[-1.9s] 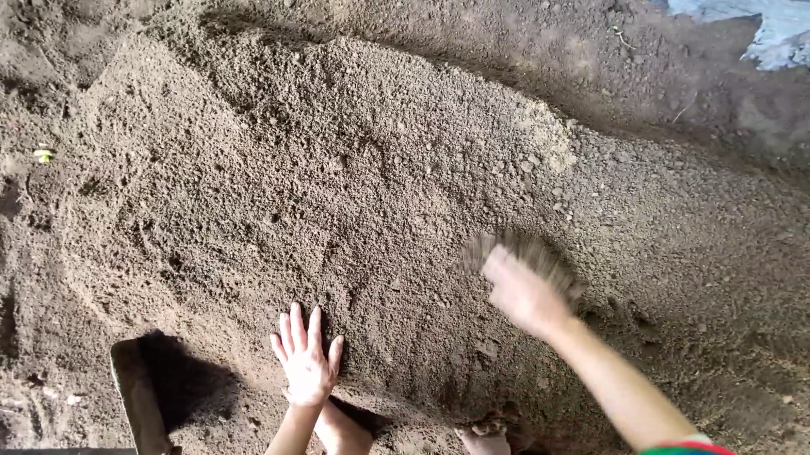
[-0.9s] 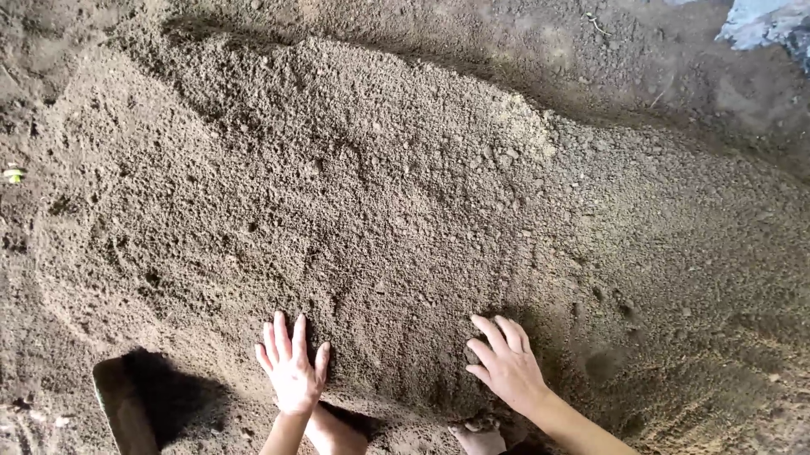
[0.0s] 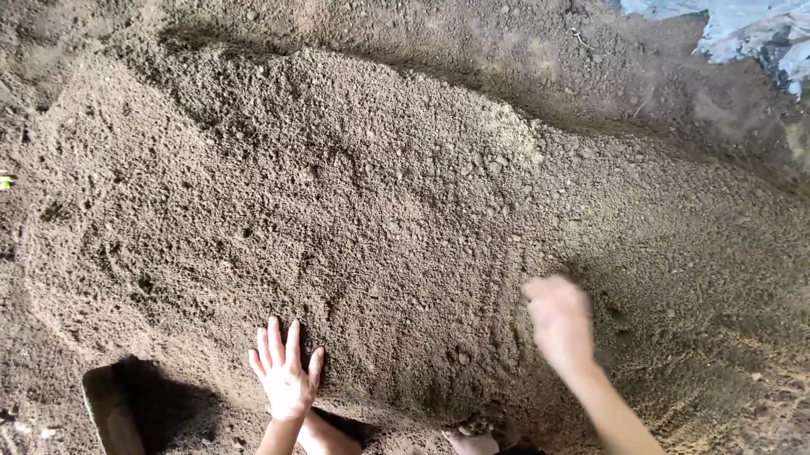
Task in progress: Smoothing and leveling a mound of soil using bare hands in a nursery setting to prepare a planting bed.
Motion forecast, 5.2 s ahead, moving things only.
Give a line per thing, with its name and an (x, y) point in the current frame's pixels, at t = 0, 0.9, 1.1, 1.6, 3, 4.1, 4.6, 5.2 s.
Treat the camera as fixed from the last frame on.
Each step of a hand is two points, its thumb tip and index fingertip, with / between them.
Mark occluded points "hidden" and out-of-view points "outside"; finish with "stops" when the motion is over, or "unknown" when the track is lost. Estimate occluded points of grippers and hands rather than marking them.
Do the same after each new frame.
mound of loose brown soil: (386, 240) (397, 244) (430, 253) (475, 264) (493, 266) (519, 260) (536, 263) (509, 261)
left hand: (320, 352)/(293, 322) (318, 349)/(292, 318) (312, 347)/(287, 316) (290, 355)/(267, 319) (286, 382)/(271, 347) (261, 385)/(247, 351) (274, 378)/(256, 343) (258, 393)/(243, 361)
right hand: (537, 303)/(526, 292) (687, 315)/(692, 305) (561, 313)/(556, 320) (660, 406)/(672, 387) (766, 375)/(786, 383) (808, 337)/outside (717, 385)/(716, 371) (640, 277)/(651, 278)

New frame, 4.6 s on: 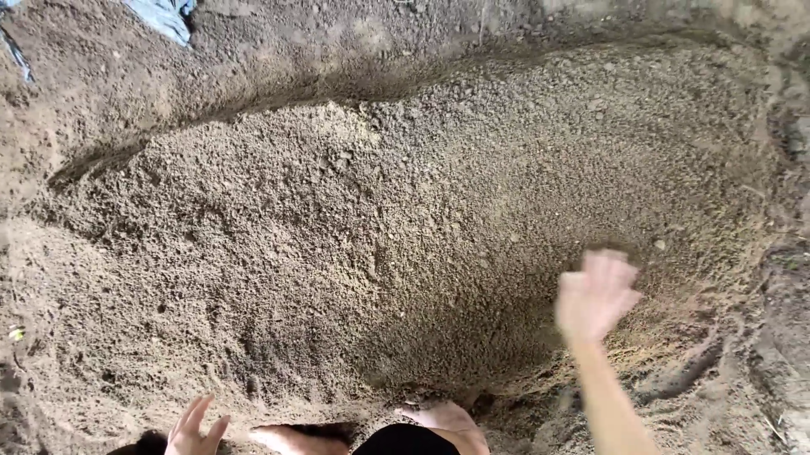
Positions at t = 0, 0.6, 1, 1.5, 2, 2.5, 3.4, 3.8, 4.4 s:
mound of loose brown soil: (386, 240) (345, 252) (321, 259) (324, 267) (321, 271) (322, 272) (337, 268) (325, 294) (323, 300)
left hand: (231, 415)/(212, 391) (227, 431)/(212, 409) (227, 423)/(211, 401) (226, 434)/(209, 412) (218, 449)/(201, 423) outside outside/(183, 452) outside/(187, 440) outside/(177, 454)
right hand: (584, 288)/(583, 274) (460, 219)/(477, 214) (289, 401)/(270, 393) (387, 247)/(392, 229) outside/(294, 452) (475, 331)/(478, 323) (544, 294)/(549, 292) (361, 375)/(349, 355) (365, 415)/(364, 422)

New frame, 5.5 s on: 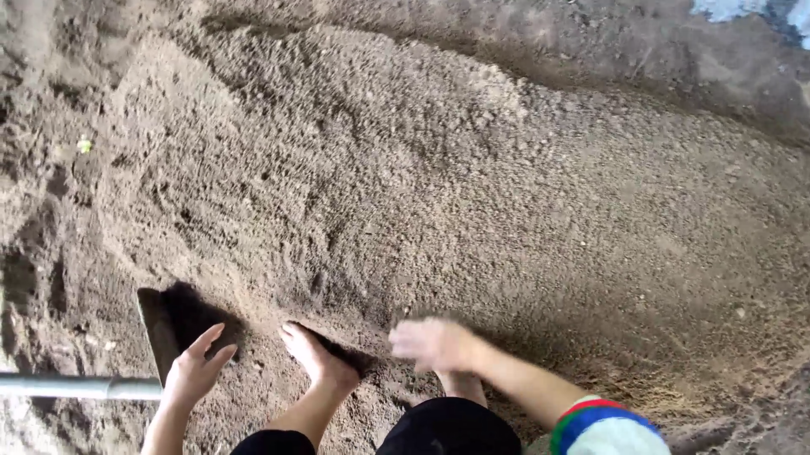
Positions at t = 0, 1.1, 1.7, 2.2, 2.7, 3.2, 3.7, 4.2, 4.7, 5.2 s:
mound of loose brown soil: (437, 209) (418, 198) (408, 195) (399, 223) (374, 255) (313, 156) (325, 167) (265, 168) (189, 137) (261, 157)
left hand: (234, 345)/(219, 322) (240, 348)/(228, 324) (242, 348)/(227, 328) (157, 361)/(137, 324) (172, 369)/(157, 321) (187, 218)/(170, 204) (280, 196)/(291, 191) (196, 154)/(202, 146) (127, 159)/(123, 141) (118, 200)/(107, 197)
right hand: (410, 365)/(404, 352) (393, 281)/(397, 293) (387, 247)/(383, 256) (391, 237)/(389, 208) (318, 309)/(309, 305) (288, 265)/(272, 242) (303, 195)/(306, 170) (253, 180)/(257, 158) (265, 166)/(268, 141) (275, 183)/(284, 159)

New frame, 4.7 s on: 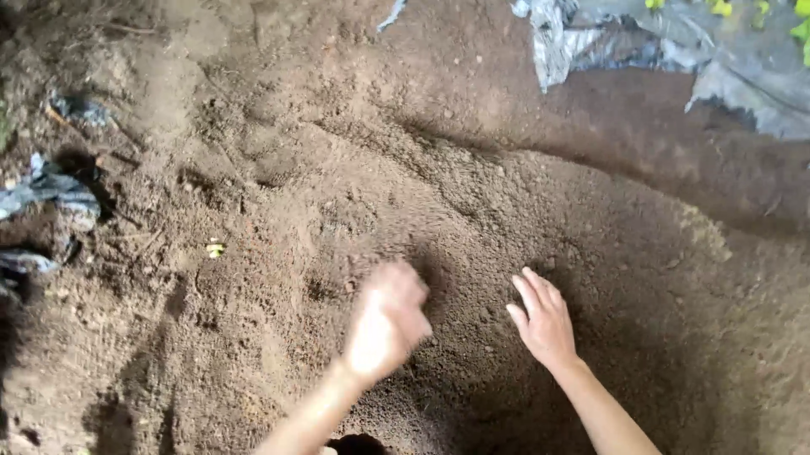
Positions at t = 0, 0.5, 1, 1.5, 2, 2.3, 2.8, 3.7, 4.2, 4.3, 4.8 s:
mound of loose brown soil: (519, 303) (547, 310) (586, 319) (580, 322) (577, 314) (565, 309) (561, 298) (556, 283) (568, 296) (567, 298) (557, 297)
left hand: (395, 313)/(388, 289) (314, 341)/(301, 338) (452, 415)/(447, 369) (409, 278)/(395, 254) (415, 269)/(403, 264) (463, 279)/(457, 261) (365, 230)/(335, 207) (502, 212)/(498, 201) (460, 210)/(473, 209) (426, 202)/(428, 193) (471, 258)/(472, 256)
right hand: (509, 307)/(515, 280) (517, 325)/(521, 296) (517, 329)/(518, 304) (526, 336)/(526, 314) stops

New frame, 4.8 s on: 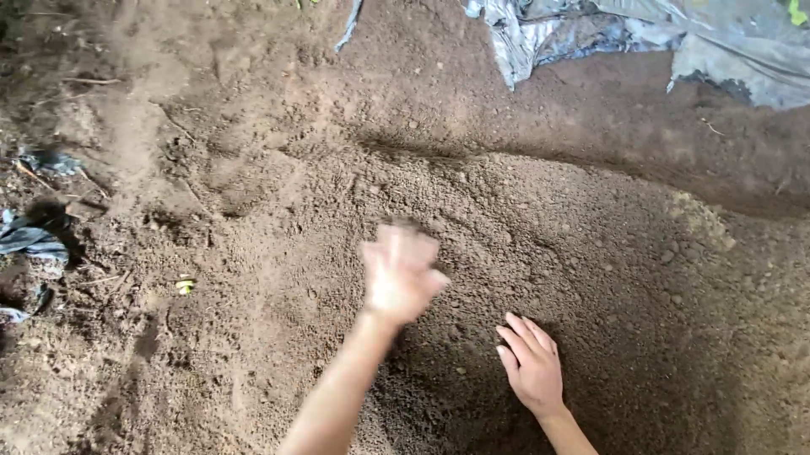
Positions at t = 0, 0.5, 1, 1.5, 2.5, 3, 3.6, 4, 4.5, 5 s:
mound of loose brown soil: (519, 310) (523, 309) (525, 312) (537, 321) (518, 310) (493, 287) (510, 297) (517, 306) (532, 311) (527, 321)
left hand: (426, 274)/(429, 271) (372, 235)/(353, 211) (405, 325)/(385, 288) (404, 325)/(386, 289) (400, 322)/(383, 291) (398, 321)/(382, 291) (399, 321)/(381, 290) (407, 314)/(390, 283) (381, 210)/(371, 207) (490, 360)/(474, 324)
right hand: (501, 347)/(498, 328) (500, 345)/(498, 326) (446, 305)/(440, 289) (492, 346)/(474, 344) (481, 245)/(495, 229) (372, 191)/(381, 192) (417, 217)/(422, 208) (474, 259)/(485, 246) (572, 369)/(583, 346) (569, 366)/(582, 343)

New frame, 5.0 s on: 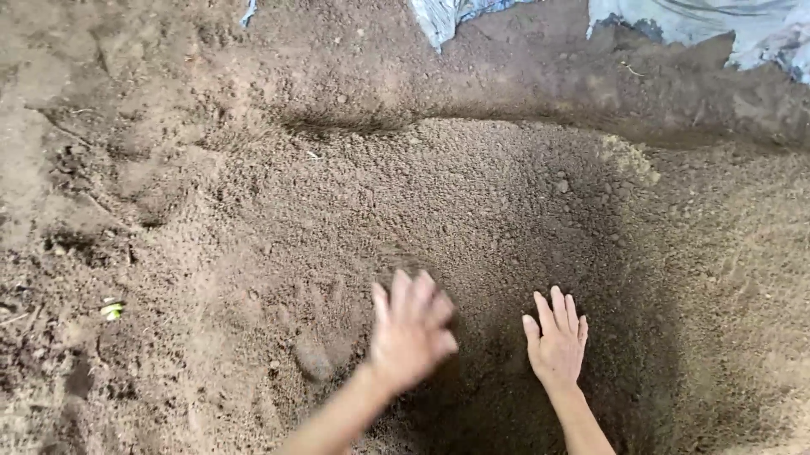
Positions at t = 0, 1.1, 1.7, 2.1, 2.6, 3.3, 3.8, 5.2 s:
mound of loose brown soil: (481, 284) hidden (519, 284) (565, 276) (591, 274) (558, 271) (630, 274) (611, 281)
left hand: (451, 330)/(431, 297) (312, 367)/(282, 333) (411, 354)/(396, 317) (394, 339)/(381, 305) (386, 336)/(371, 305) (400, 339)/(384, 306) (391, 338)/(376, 306) (365, 333)/(352, 304)

